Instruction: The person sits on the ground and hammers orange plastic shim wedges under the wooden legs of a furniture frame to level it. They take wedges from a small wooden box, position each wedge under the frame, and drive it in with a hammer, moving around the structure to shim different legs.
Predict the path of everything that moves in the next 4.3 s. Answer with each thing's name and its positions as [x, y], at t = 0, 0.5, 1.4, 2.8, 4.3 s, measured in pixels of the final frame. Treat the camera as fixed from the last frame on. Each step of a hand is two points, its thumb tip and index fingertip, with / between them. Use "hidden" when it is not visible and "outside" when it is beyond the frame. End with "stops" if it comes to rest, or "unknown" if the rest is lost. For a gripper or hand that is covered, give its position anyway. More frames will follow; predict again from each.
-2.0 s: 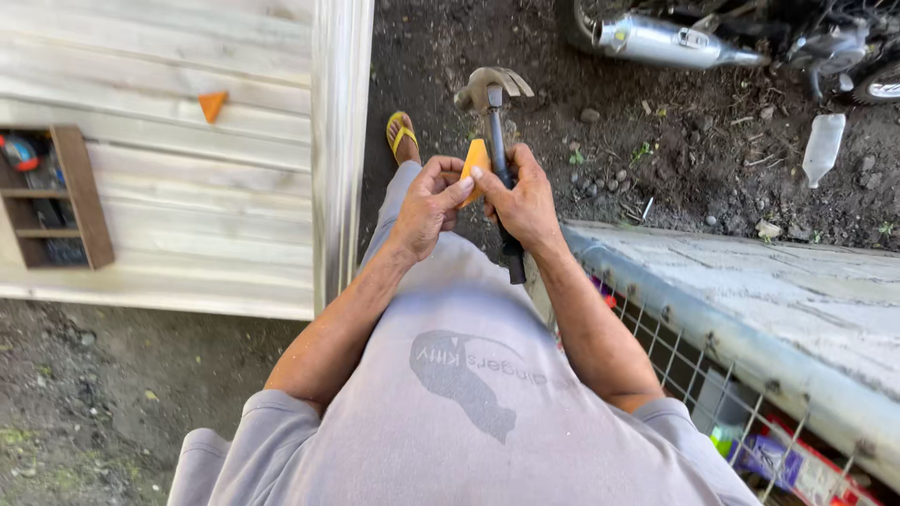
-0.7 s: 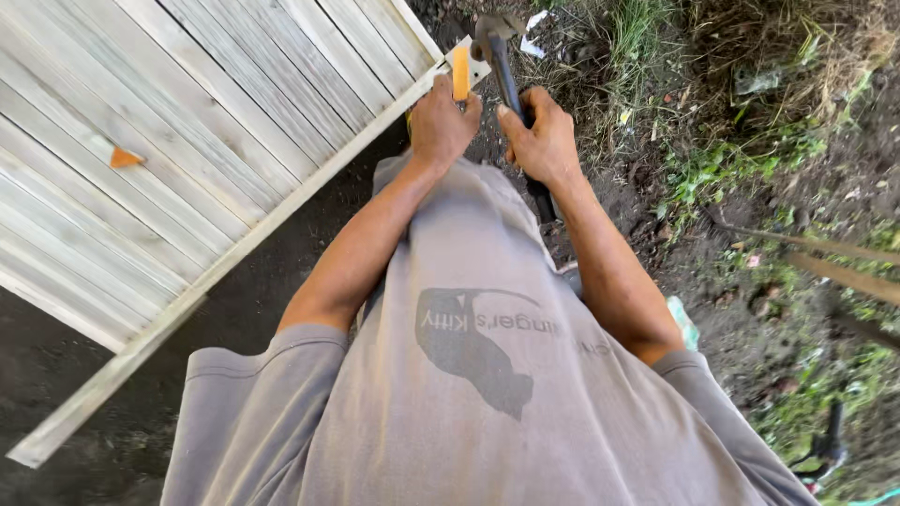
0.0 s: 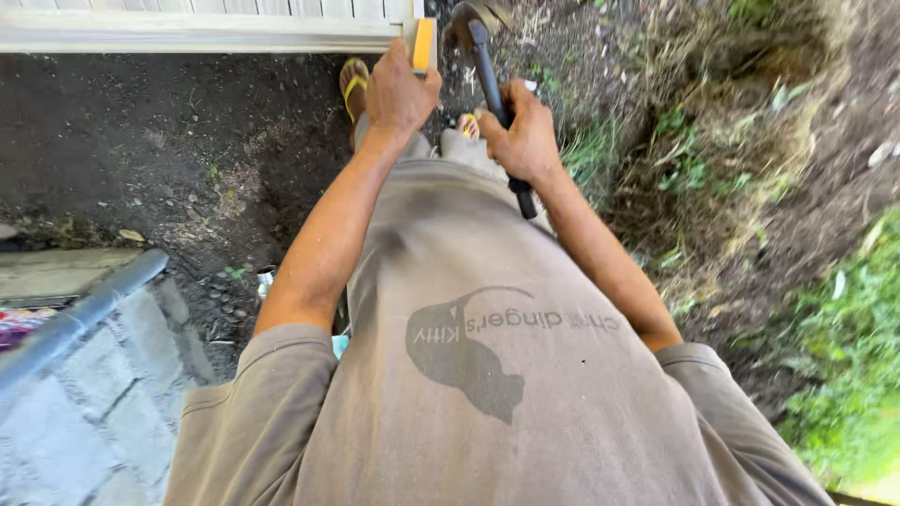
claw hammer with black handle: [492, 93] [461, 46] outside [498, 36] [482, 35]
left hand: [439, 63]/[405, 45] [409, 26]/[426, 1] [463, 10]/outside [444, 16]/[447, 16] [442, 30]/[447, 22]
right hand: [480, 111]/[499, 110] [436, 82]/[459, 60] [483, 5]/outside [498, 49]/[504, 67] [486, 60]/[499, 74]

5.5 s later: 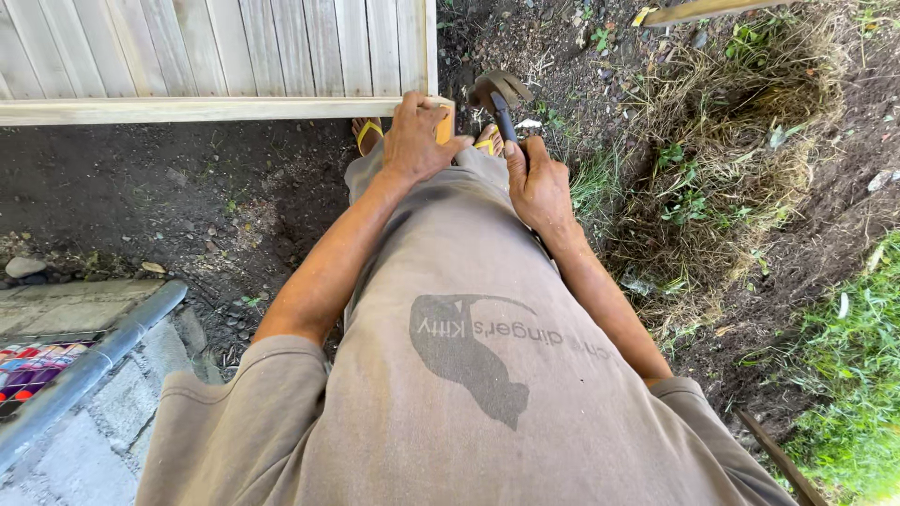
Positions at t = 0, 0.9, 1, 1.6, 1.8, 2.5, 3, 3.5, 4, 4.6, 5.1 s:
claw hammer with black handle: [506, 129] [523, 54] [522, 51] [482, 90] [474, 91] [464, 99] [456, 95] [458, 94] [458, 82] [450, 94] [452, 90]
orange wedge: [444, 124] [471, 69] [465, 68] hidden hidden hidden hidden hidden hidden hidden hidden
thin metal nail: [430, 107] hidden hidden hidden hidden [416, 142] [421, 137] [422, 137] [421, 142] [420, 148] [421, 152]
left hand: [459, 141]/[442, 113] [470, 73]/[460, 73] [458, 74]/[451, 72] [432, 142]/[427, 145] [431, 152]/[427, 154] [424, 157]/[417, 154] [422, 151]/[418, 147] [422, 153]/[418, 145] [429, 157]/[420, 150] [432, 161]/[421, 154] [433, 167]/[424, 161]
right hand: [508, 146]/[519, 157] [513, 55]/[526, 72] [510, 55]/[522, 68] [475, 92]/[485, 98] [465, 93]/[476, 98] [467, 105]/[474, 105] [465, 100]/[468, 98] [468, 101]/[471, 98] [468, 92]/[469, 88] stops

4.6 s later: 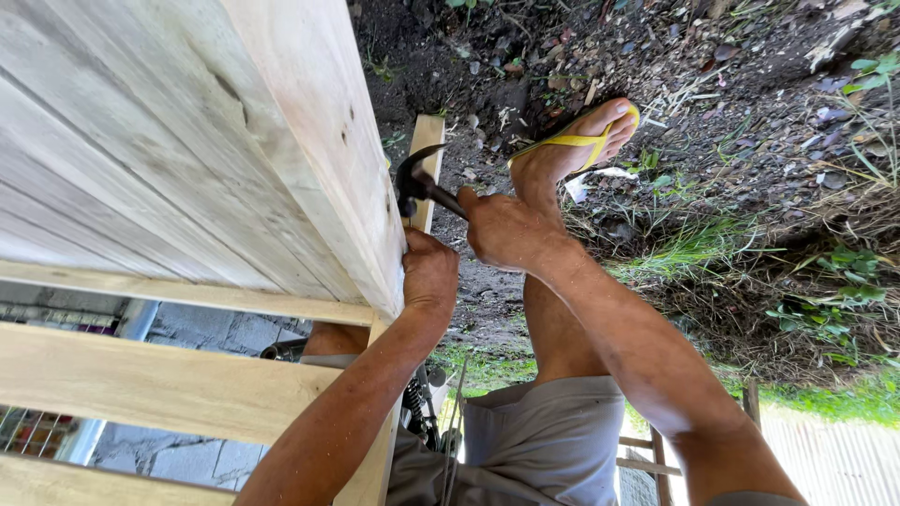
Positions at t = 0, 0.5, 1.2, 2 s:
claw hammer with black handle: [453, 204] [461, 183] [450, 209] [453, 214]
right hand: [479, 221]/[477, 195] [484, 209]/[486, 188] [485, 220]/[484, 198] [482, 244]/[484, 224]

